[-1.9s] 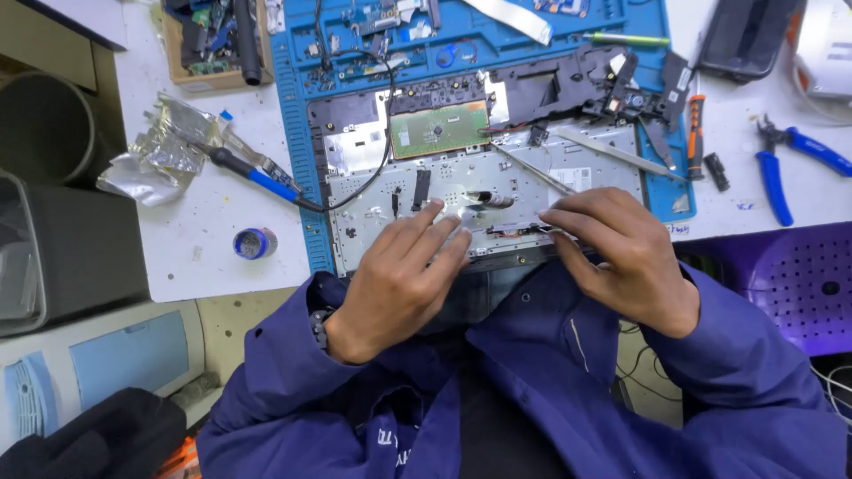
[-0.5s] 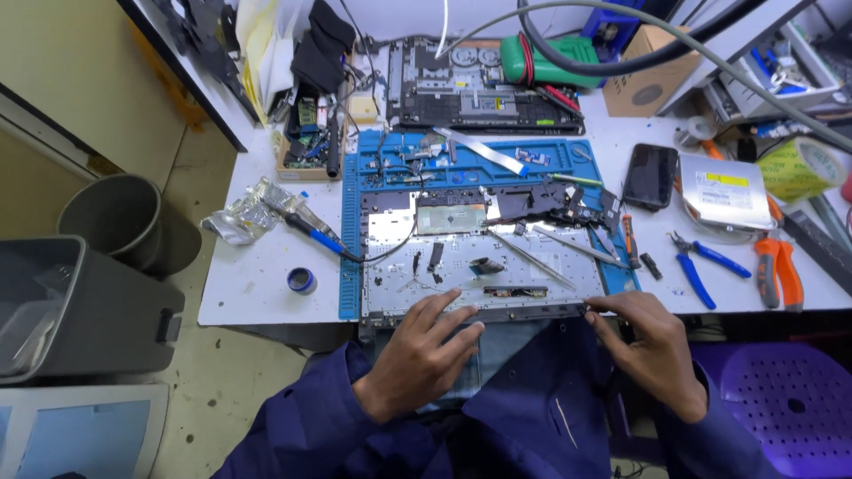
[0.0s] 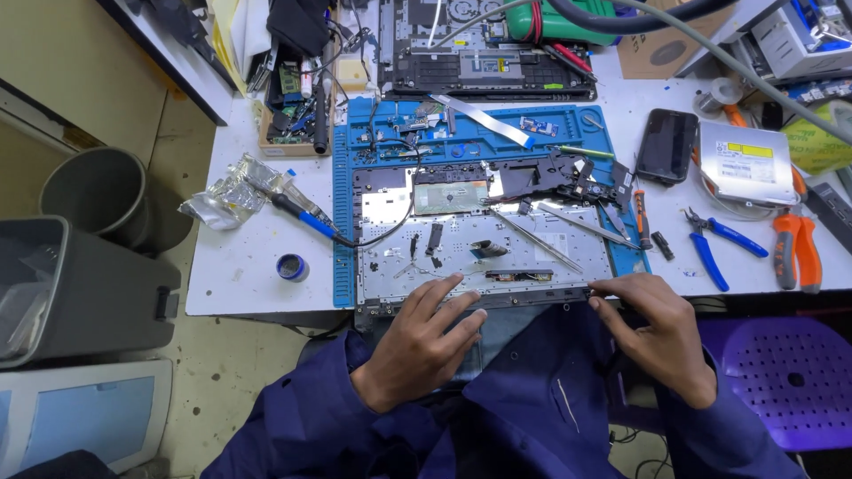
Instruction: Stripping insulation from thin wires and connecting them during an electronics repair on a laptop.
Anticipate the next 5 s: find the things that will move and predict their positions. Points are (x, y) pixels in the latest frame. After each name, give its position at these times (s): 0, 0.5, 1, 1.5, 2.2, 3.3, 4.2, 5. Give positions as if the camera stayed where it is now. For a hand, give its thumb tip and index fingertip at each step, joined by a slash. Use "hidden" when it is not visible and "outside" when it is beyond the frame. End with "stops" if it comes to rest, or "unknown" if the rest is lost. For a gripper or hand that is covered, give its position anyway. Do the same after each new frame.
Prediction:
blue coin-cell battery with thin red and black wires: (458, 150) (458, 150) (458, 150) (462, 154) (461, 157) (536, 320) (533, 330) (541, 331)
left hand: (477, 335)/(482, 316) (691, 445)/(688, 440) (591, 394)/(583, 389) (569, 389)/(558, 390) (534, 351)/(533, 339) (554, 333)/(548, 327) (545, 332)/(550, 341) (547, 336)/(540, 349)
right hand: (593, 303)/(591, 285) (497, 138)/(504, 134) (487, 144)/(505, 141) (501, 141)/(505, 143) (512, 158)/(517, 157) (575, 341)/(578, 334) (568, 340)/(574, 328) (578, 348)/(595, 377)

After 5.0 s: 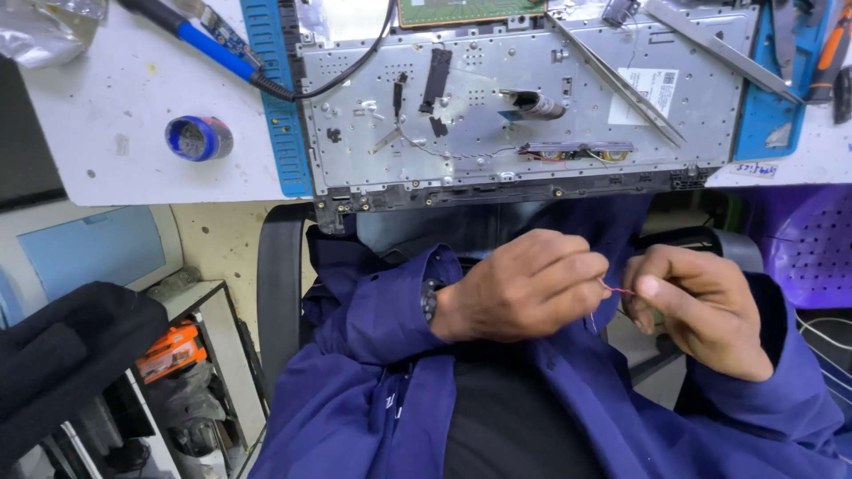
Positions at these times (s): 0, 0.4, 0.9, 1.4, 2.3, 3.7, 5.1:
blue coin-cell battery with thin red and black wires: (599, 285) (557, 272) (571, 271) (575, 274) (593, 276) (547, 268) (555, 266)
left hand: (604, 285)/(587, 291) (598, 276)/(595, 286) (595, 281)/(591, 282) (588, 273)/(584, 275) (591, 276)/(590, 269) (591, 270)/(582, 270) (551, 255)/(571, 250)
right hand: (641, 279)/(651, 315) (613, 286)/(620, 285) (605, 296)/(620, 289) (634, 276)/(648, 260) (633, 287)/(617, 261) (610, 266)/(613, 272) (608, 243)/(609, 229)

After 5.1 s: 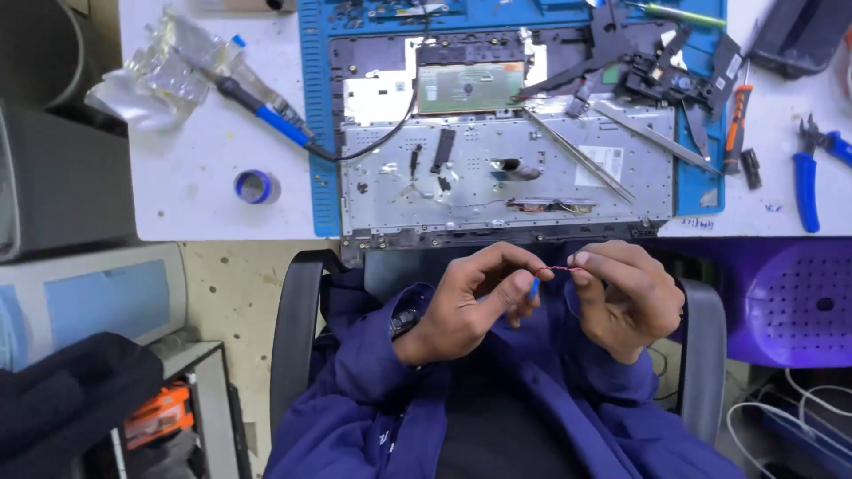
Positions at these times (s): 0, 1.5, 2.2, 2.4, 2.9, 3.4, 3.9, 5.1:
blue coin-cell battery with thin red and black wires: (534, 286) (526, 268) (541, 271) (545, 272) (512, 270) (512, 268) hidden (532, 284)
left hand: (530, 274)/(546, 273) (556, 272)/(555, 268) (554, 293)/(560, 289) (543, 258)/(547, 262) (548, 268)/(553, 265) (555, 271)/(556, 266) (549, 280)/(560, 289) (518, 285)/(518, 283)
right hand: (575, 266)/(576, 258) (581, 273)/(568, 272) (566, 312)/(556, 341) (548, 312)/(556, 272) (585, 285)/(570, 279) (580, 290)/(565, 284) (565, 301)/(555, 305) unknown

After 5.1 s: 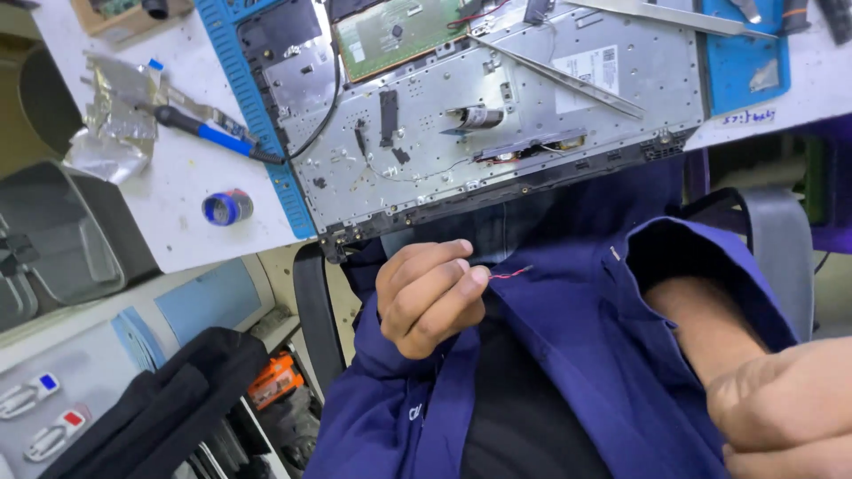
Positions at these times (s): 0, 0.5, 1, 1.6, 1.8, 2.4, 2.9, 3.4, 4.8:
blue coin-cell battery with thin red and black wires: (495, 275) (495, 281) (482, 271) (489, 262) (486, 264) (473, 307) (486, 272) (484, 266) (511, 264)
left hand: (478, 280)/(481, 276) (476, 272)/(489, 272) (508, 265)/(508, 263) (511, 268)/(520, 260) (510, 264)/(513, 266) (476, 297)/(505, 307) (518, 290)/(512, 245) (499, 266)/(514, 262) (508, 258)/(513, 256)

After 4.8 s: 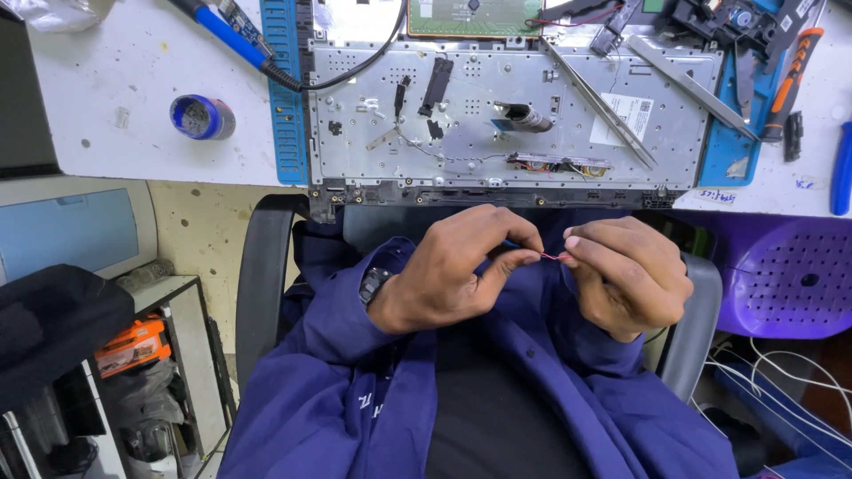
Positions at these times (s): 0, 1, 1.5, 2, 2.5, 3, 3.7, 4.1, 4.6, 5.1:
left hand: (538, 247)/(545, 245) (541, 245)/(553, 243) (535, 239)/(541, 235) (536, 240)/(545, 244) (534, 243)/(540, 237) (540, 238)/(548, 236) (546, 252)/(550, 242) (544, 253)/(549, 245) (545, 249)/(557, 231) (519, 228)/(541, 228)
right hand: (563, 245)/(566, 244) (561, 254)/(551, 260) (562, 242)/(569, 246) (554, 254)/(553, 265) (561, 241)/(563, 246) (558, 259)/(554, 270) (558, 250)/(572, 241) (563, 259)/(559, 267) (578, 253)/(570, 266) (588, 254)/(576, 265)

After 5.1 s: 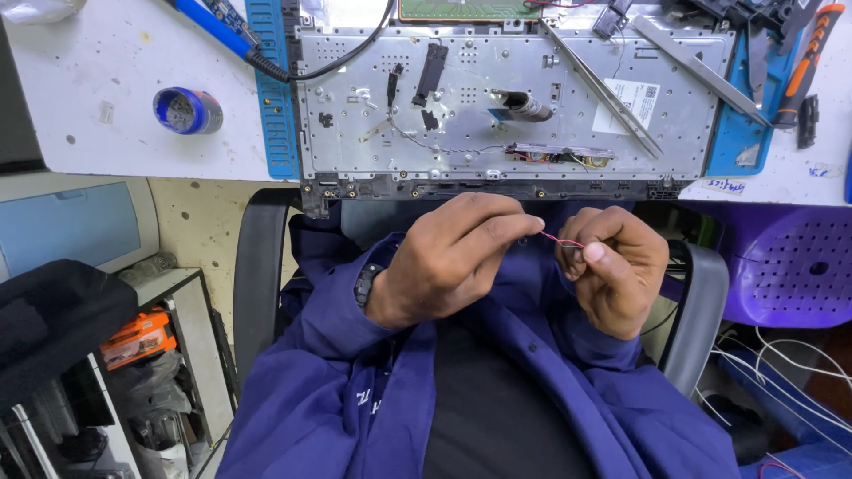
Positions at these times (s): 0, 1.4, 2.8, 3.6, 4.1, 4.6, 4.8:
blue coin-cell battery with thin red and black wires: (543, 236) (543, 241) hidden (537, 259) (550, 253) (563, 248) (563, 248)
left hand: (518, 223)/(541, 222) (520, 239)/(547, 248) (529, 234)/(547, 234) (527, 230)/(538, 248) (544, 233)/(546, 250) (552, 245)/(561, 244) (552, 243)/(562, 241)
right hand: (590, 247)/(578, 259) (606, 245)/(595, 261) (567, 238)/(555, 259) (550, 255)/(544, 260) (562, 243)/(557, 251) (560, 249)/(582, 231) (560, 251)/(568, 234)

